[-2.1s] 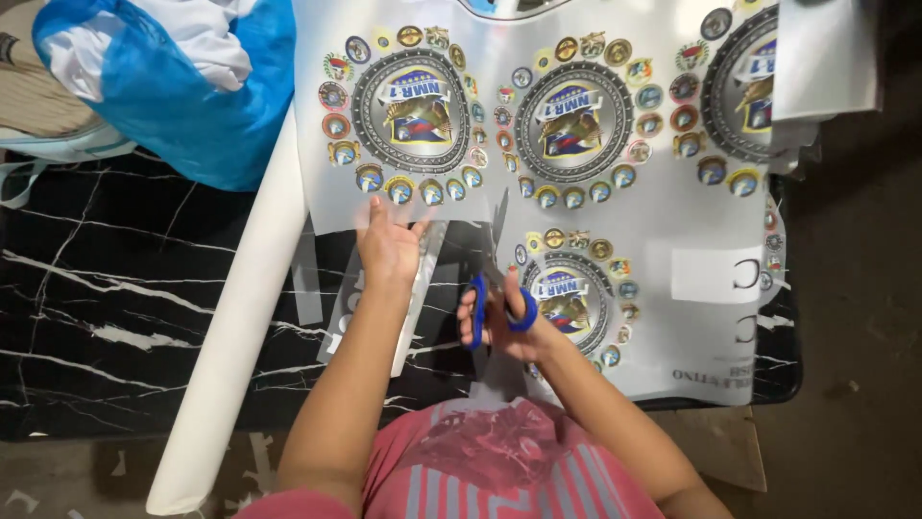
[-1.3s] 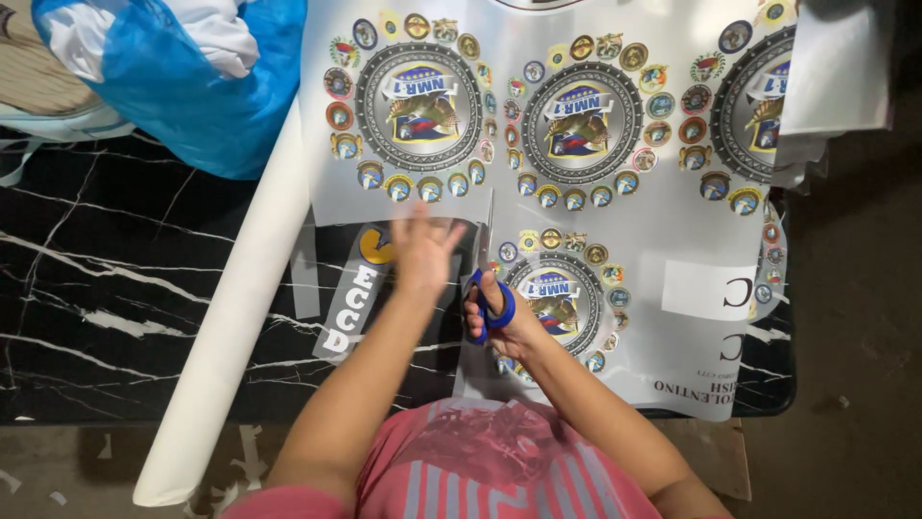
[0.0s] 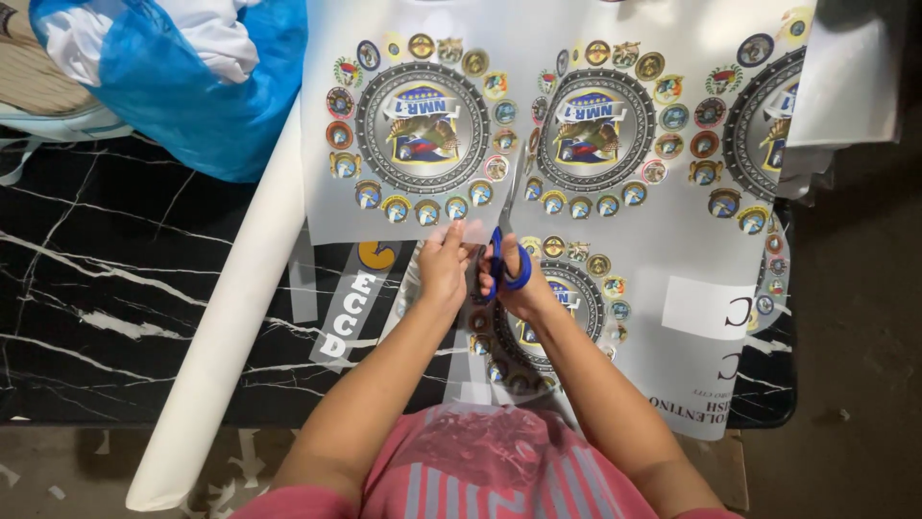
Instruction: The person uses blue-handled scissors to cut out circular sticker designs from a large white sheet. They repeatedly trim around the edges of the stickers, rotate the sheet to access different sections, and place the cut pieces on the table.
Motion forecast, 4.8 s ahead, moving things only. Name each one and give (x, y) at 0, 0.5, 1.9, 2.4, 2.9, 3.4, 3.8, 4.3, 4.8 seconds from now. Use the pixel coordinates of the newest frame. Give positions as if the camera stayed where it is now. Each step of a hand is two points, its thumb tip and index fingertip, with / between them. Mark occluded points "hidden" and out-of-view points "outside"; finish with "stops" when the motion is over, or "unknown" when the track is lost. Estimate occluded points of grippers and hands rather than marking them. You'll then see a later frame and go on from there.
blue-handled scissors: (506, 231) (520, 216) (533, 168) (537, 145) (541, 111) (546, 106) (571, 99) (554, 202) (556, 249)
translucent piece with one circular emblem sticker: (422, 128) (429, 133) (421, 149) (418, 158) (423, 165) (426, 172) (439, 192) (400, 135) (404, 163)
left hand: (458, 223)/(467, 223) (460, 230)/(473, 228) (453, 248)/(461, 241) (448, 259)/(456, 254) (451, 267)/(459, 261) (448, 275)/(457, 269) (421, 297)/(425, 286) (388, 242)/(405, 232) (485, 224)/(485, 225)
right hand: (517, 236)/(489, 256) (533, 222)/(505, 243) (533, 182)/(525, 200) (537, 156)/(535, 178) (550, 118)/(533, 148) (545, 120)/(539, 142) (549, 126)/(540, 120) (521, 195)/(522, 192) (541, 265)/(528, 282)

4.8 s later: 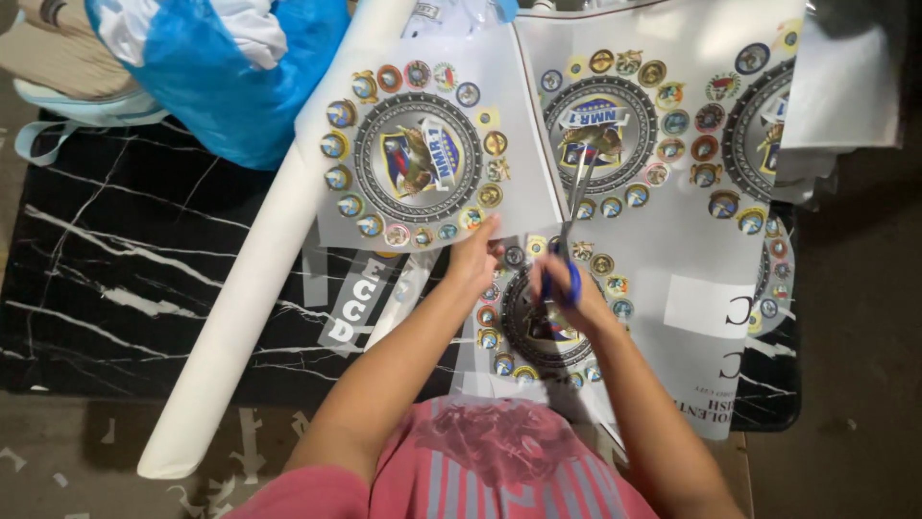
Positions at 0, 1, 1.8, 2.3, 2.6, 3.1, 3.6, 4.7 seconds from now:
blue-handled scissors: (566, 242) (548, 294) (552, 264) (554, 253) (554, 250) (559, 232) (564, 224) (565, 203)
translucent piece with one circular emblem sticker: (418, 156) (441, 148) (456, 162) (457, 171) (458, 172) (460, 179) (460, 188) (459, 195)
left hand: (495, 219)/(494, 220) (507, 222)/(505, 217) (510, 247)/(512, 242) (512, 256)/(514, 253) (511, 259)/(516, 257) (508, 270)/(512, 269) (505, 279)/(509, 273) (494, 290)/(498, 290)
right hand: (551, 257)/(537, 274) (549, 306)/(537, 321) (560, 269)/(535, 290) (554, 255)/(535, 284) (552, 250)/(534, 272) (562, 231)/(539, 254) (566, 223)/(536, 241) (564, 198)/(541, 218)

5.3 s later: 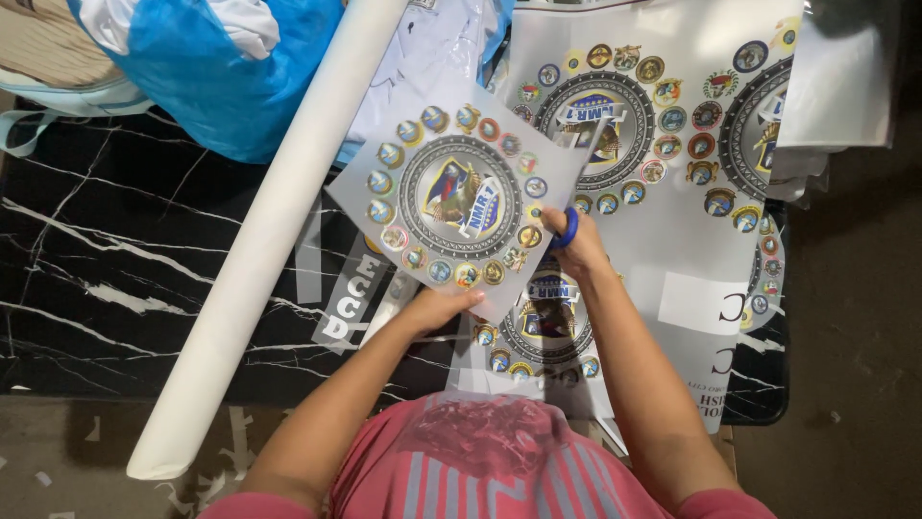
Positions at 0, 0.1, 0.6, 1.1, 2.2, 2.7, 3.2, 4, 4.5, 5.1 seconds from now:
blue-handled scissors: (572, 202) (579, 203) (560, 217) (573, 207) (542, 256) (537, 265) (544, 265) (558, 267) (572, 255) (573, 263)
translucent piece with one circular emblem sticker: (458, 196) (461, 189) (476, 143) (450, 163) (457, 178) (455, 184) (457, 185) (455, 182) (462, 189) (462, 194)
left hand: (479, 295)/(483, 288) (471, 287)/(474, 284) (383, 207)/(432, 210) (411, 213)/(414, 203) (405, 213)/(409, 216) (402, 217)/(407, 215) (406, 223)/(406, 214) (399, 222)/(404, 216) stops
right hand: (547, 206)/(545, 214) (553, 212)/(557, 219) (546, 208)/(546, 203) (551, 220)/(554, 220) (553, 266)/(522, 286) (541, 272)/(521, 289) (544, 271)/(530, 289) (559, 280)/(550, 294) (584, 263)/(560, 280) (582, 280)/(565, 296)

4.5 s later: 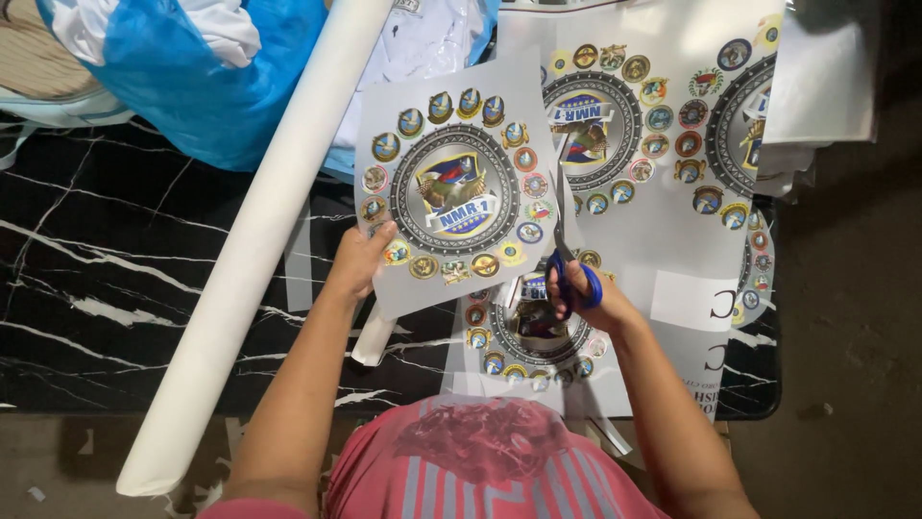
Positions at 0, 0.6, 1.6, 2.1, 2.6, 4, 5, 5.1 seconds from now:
blue-handled scissors: (565, 254) (566, 262) (570, 255) (580, 254) (561, 263) (535, 258) stops
translucent piece with one circular emblem sticker: (454, 190) (453, 195) (457, 205) (460, 225) (444, 194) (447, 171) stops
left hand: (393, 228)/(400, 226) (386, 226)/(394, 222) (383, 219)/(393, 217) (388, 220)/(404, 211) (338, 133)/(375, 141) (500, 235)/(515, 262) (480, 240)/(495, 234) (476, 240)/(492, 234)
right hand: (577, 262)/(553, 280) (574, 279)/(558, 295) (579, 274)/(565, 286) (598, 271)/(571, 290) (566, 283)/(557, 292) (537, 264)/(515, 280) (541, 265)/(525, 284) (534, 270)/(527, 287)

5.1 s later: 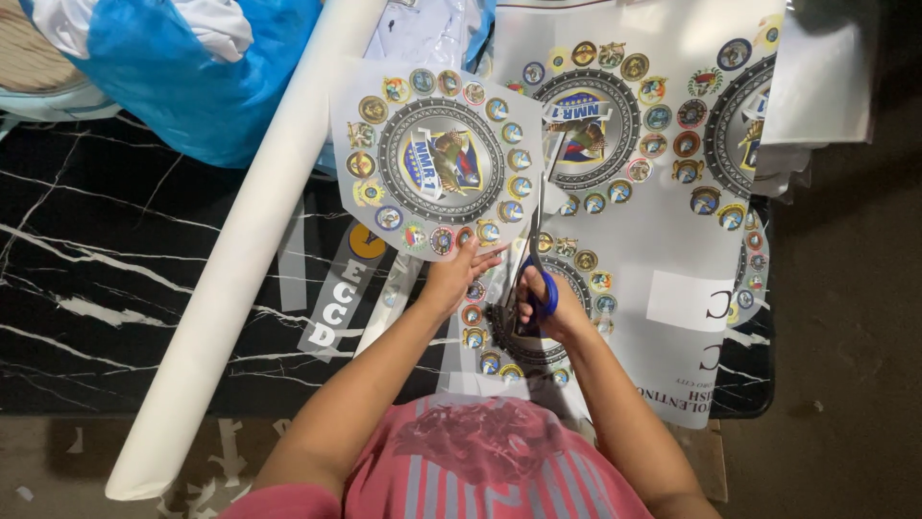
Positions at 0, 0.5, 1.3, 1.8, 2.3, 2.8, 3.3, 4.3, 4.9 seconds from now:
blue-handled scissors: (534, 259) (547, 258) (543, 265) (546, 263) (527, 261) (531, 257) (537, 256) (539, 259) (567, 221)
translucent piece with one circular emblem sticker: (439, 161) (454, 173) (447, 172) (450, 164) (447, 154) (448, 160) (448, 164) (449, 177) (464, 210)
left hand: (473, 237)/(489, 231) (467, 252)/(483, 248) (436, 248)/(450, 246) (416, 233)/(424, 223) (457, 233)/(474, 231) (464, 246)/(473, 241) (449, 251)/(459, 248) (437, 264)/(446, 259) (408, 248)/(423, 254)
right hand: (532, 267)/(524, 285) (549, 269)/(534, 287) (540, 275)/(532, 290) (541, 275)/(535, 291) (522, 269)/(514, 286) (541, 260)/(518, 280) (547, 267)/(526, 285) (539, 269)/(529, 284) (538, 239)/(541, 236)

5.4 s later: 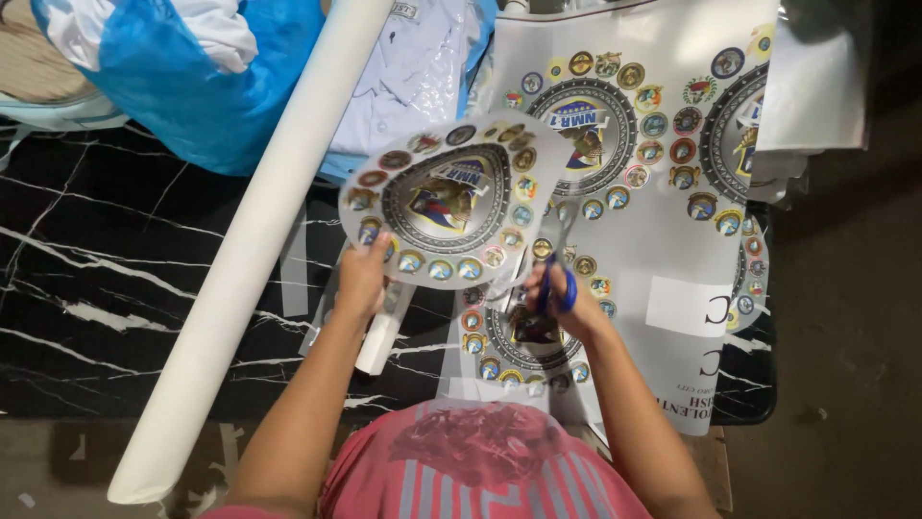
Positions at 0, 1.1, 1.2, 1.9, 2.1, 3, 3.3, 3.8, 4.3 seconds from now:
translucent piece with one circular emblem sticker: (447, 198) (454, 185) (451, 184) (448, 203) (449, 208) (433, 215) (440, 227) (440, 243) (435, 245)
left hand: (386, 234)/(391, 234) (392, 238)/(397, 235) (390, 236)/(394, 232) (372, 232)/(377, 235) (372, 235)/(378, 235) (350, 223)/(362, 215) (359, 228)/(370, 222) stops
right hand: (555, 265)/(542, 271) (550, 280)/(532, 291) (545, 284)/(535, 294) (572, 283)/(547, 292) (578, 274)/(550, 285) (576, 292)/(560, 298) (580, 289)/(558, 297) (589, 289)/(555, 290) (576, 293)/(565, 292)

